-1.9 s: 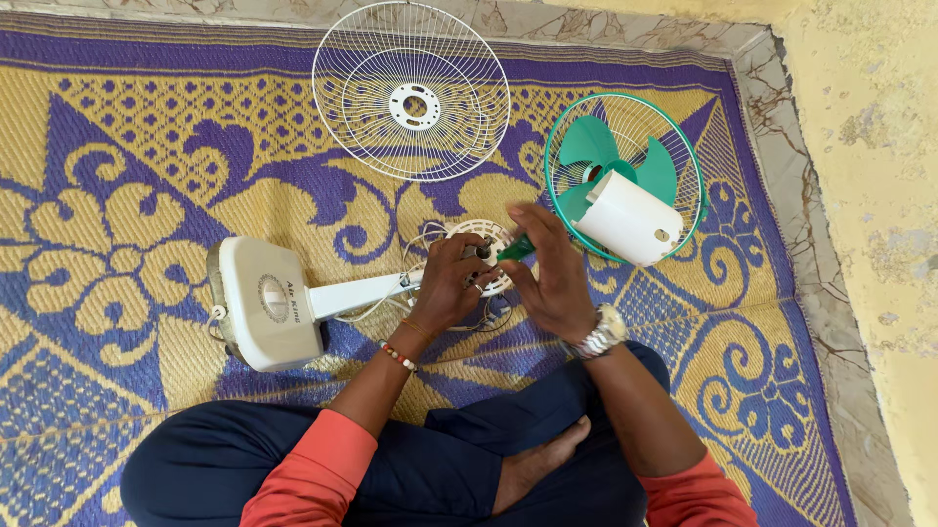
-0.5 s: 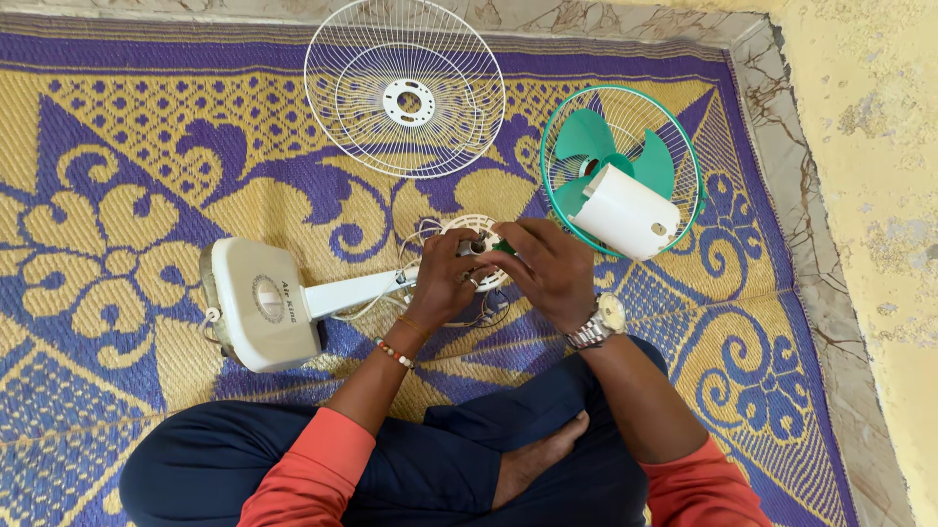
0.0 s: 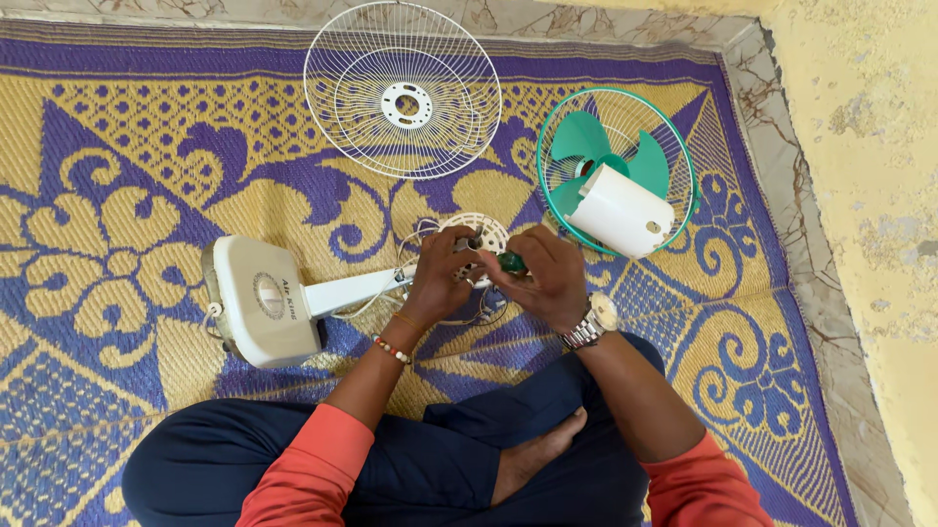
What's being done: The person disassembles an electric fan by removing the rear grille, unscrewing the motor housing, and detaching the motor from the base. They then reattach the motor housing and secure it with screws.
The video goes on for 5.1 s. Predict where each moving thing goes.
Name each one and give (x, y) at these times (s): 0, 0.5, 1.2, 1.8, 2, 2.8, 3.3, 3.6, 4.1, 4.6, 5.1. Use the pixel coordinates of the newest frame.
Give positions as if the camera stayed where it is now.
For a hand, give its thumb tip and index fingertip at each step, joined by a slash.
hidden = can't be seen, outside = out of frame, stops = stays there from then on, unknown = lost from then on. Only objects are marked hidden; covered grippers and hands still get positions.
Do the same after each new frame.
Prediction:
green-handled screwdriver: (507, 261) (498, 240) (491, 237) (498, 242) (499, 242) (505, 236) (489, 238) (493, 248) (490, 235) (533, 278) (566, 310)
left hand: (484, 274)/(483, 258) (491, 275)/(482, 256) (485, 265)/(481, 256) (483, 269)/(484, 253) (495, 291)/(480, 241) (493, 297)/(444, 216) (494, 289)/(445, 218) (492, 292)/(447, 219) stops
right hand: (478, 252)/(504, 242) (496, 245)/(494, 221) (504, 232)/(493, 212) (493, 227)/(490, 211) (486, 241)/(493, 225) (513, 198)/(497, 232) (518, 191)/(504, 237) (534, 197)/(509, 229) (517, 164)/(513, 216) (565, 198)/(523, 232) (589, 238)/(579, 271)

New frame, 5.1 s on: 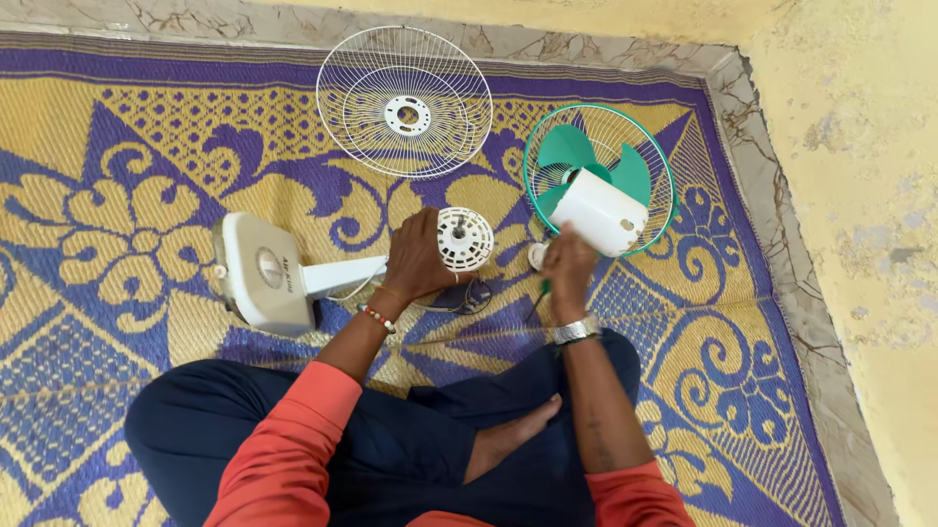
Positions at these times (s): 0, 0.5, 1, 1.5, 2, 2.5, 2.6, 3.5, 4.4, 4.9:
white table fan body with motor: (352, 271) (342, 277) (450, 218) (432, 233) (446, 232) (483, 233) (502, 245) (521, 246) (502, 273) (495, 271)
green-handled screwdriver: (542, 291) (534, 314) (534, 314) (534, 314) (534, 301) (561, 377) (565, 348) (557, 309) (554, 368) (532, 361)
left hand: (471, 277)/(438, 210) (467, 261)/(435, 192) (395, 204)/(384, 143) (355, 206)/(381, 168) (392, 205)/(403, 169) (471, 212)/(458, 149) (500, 224)/(484, 154) (519, 250)/(507, 170) (487, 304)/(492, 218) (456, 288)/(459, 220)
right hand: (566, 227)/(557, 257) (566, 260)/(555, 264) (573, 264)/(561, 269) (571, 266)/(561, 272) (539, 267)/(543, 269) (567, 393)/(596, 380) (564, 365)/(594, 354) (550, 325)/(574, 312) (563, 378)/(580, 367) (541, 360)/(552, 350)

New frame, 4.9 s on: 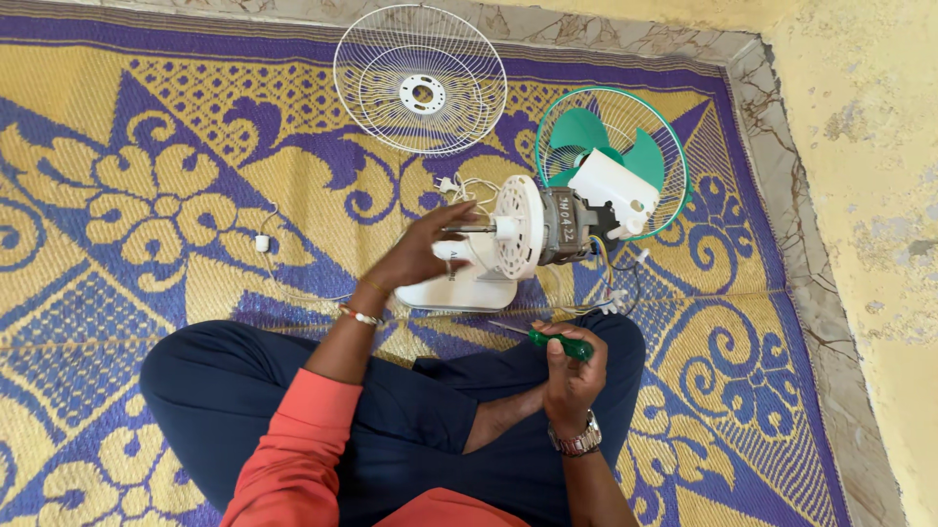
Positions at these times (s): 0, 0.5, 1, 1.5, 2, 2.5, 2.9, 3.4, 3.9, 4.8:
green-handled screwdriver: (544, 340) (478, 340) (481, 334) (548, 333) (509, 352) (513, 350) (521, 354) (554, 357) (522, 371) (534, 358)
left hand: (470, 268)/(476, 201) (416, 245)/(414, 234) (397, 256)/(406, 251) (429, 215)/(432, 204) (501, 233)/(507, 226) (517, 234)/(516, 226) (518, 237)/(517, 227) (517, 228)/(518, 217) (502, 227)/(501, 217) (517, 225)/(506, 218)
right hand: (553, 341)/(565, 332) (468, 337)/(471, 330) (476, 328)/(480, 319) (526, 335)/(533, 320) (483, 348)/(491, 331) (488, 347)/(495, 330) (499, 349)/(507, 333) (536, 356)/(544, 341) (518, 372)/(520, 354) (514, 359)/(522, 342)

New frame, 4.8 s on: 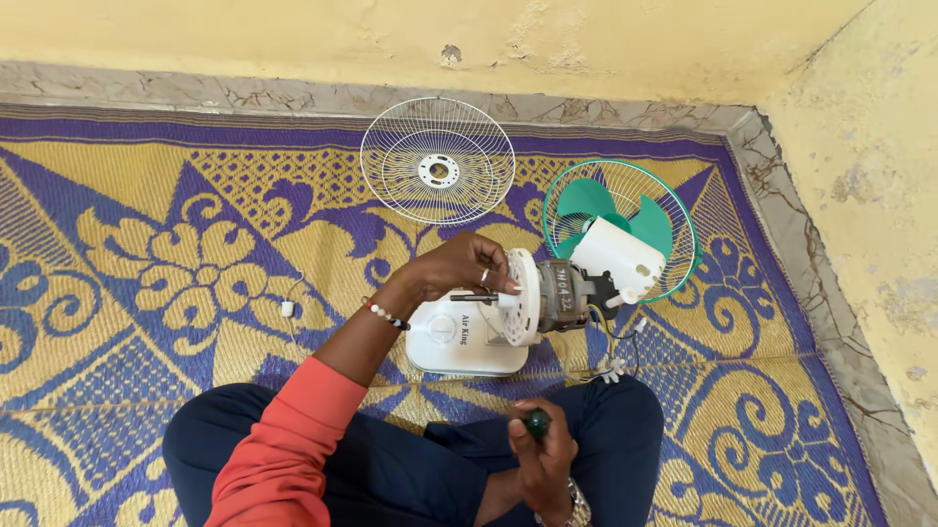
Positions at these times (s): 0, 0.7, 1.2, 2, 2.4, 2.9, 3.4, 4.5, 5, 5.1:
white table fan body with motor: (516, 313) (516, 313) (493, 309) (484, 309) (381, 298) (372, 327) (374, 327) (383, 320) (375, 321) (373, 321)
green-handled screwdriver: (536, 425) (552, 363) (517, 324) (546, 315) (541, 319) (508, 338) (512, 335) (500, 335) (489, 337) (485, 338)
left hand: (511, 288)/(501, 281) (463, 325)/(466, 287) (522, 337)/(508, 295) (531, 317)/(522, 302) (407, 295)/(418, 290) (390, 327)/(396, 319) (412, 350)/(421, 288) (468, 346)/(441, 288) (475, 345)/(455, 281) (473, 340)/(455, 281)
right hand: (514, 425)/(522, 407) (524, 338)/(547, 327) (494, 307)/(527, 270) (529, 297)/(550, 264) (511, 304)/(518, 288) (488, 322)/(491, 309) (490, 320)/(492, 312) (487, 332)/(485, 309) (475, 342)/(472, 314) (471, 347)/(470, 316)

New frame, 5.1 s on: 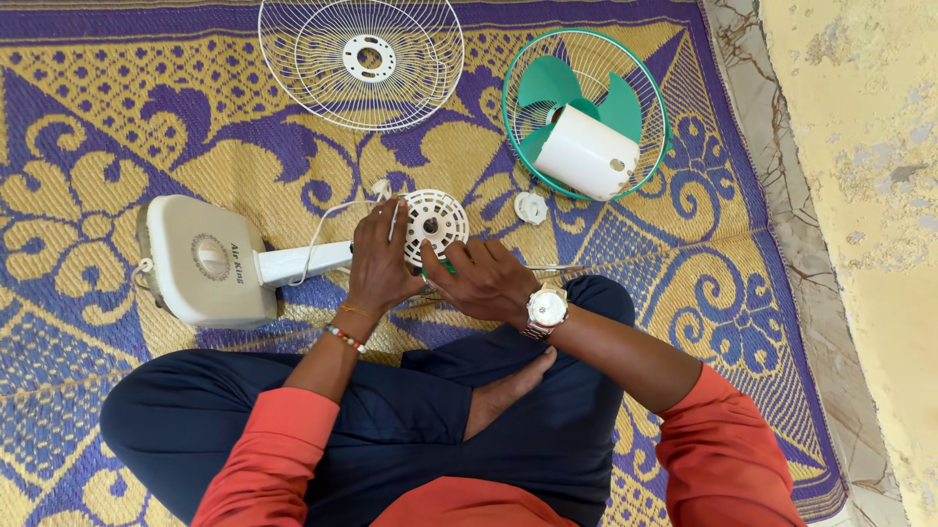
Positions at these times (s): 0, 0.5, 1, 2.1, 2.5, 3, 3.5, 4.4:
green-handled screwdriver: (447, 268) (485, 198) (478, 204) (460, 199) (453, 210) (439, 202) (437, 208) (471, 205)
right hand: (432, 278)/(427, 246) (480, 208)/(482, 177) (487, 200)/(492, 163) (474, 197)/(470, 153) (437, 212)/(446, 174) (451, 195)/(446, 175) (433, 197)/(437, 167) (438, 197)/(455, 173)

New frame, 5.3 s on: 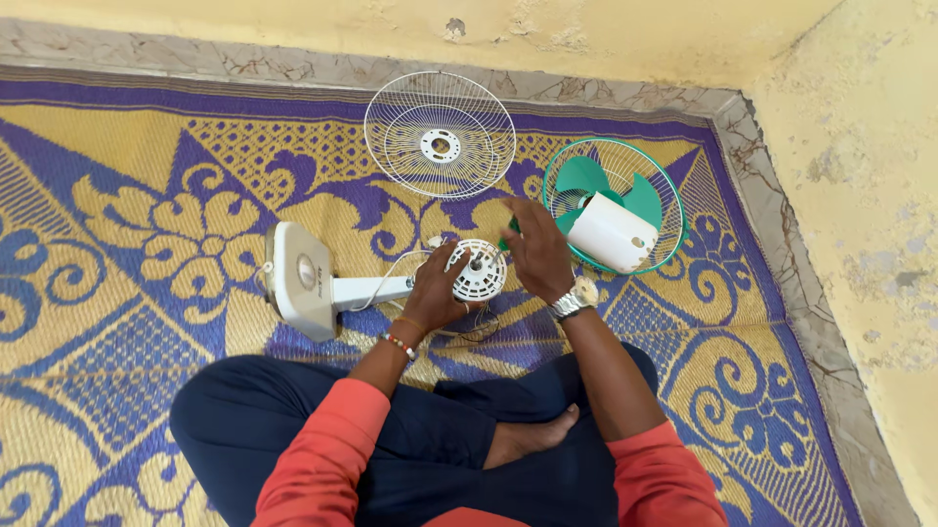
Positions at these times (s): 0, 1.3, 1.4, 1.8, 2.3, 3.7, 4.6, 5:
green-handled screwdriver: (507, 239) (500, 246) (497, 233) (483, 231) (488, 237) (496, 235) (490, 243) hidden
right hand: (504, 226)/(507, 199) (486, 223)/(503, 216) (502, 224)/(504, 205) (492, 215)/(486, 183) (490, 222)/(486, 211) (518, 199)/(495, 230) (511, 200)/(501, 245) (527, 210)/(491, 244)

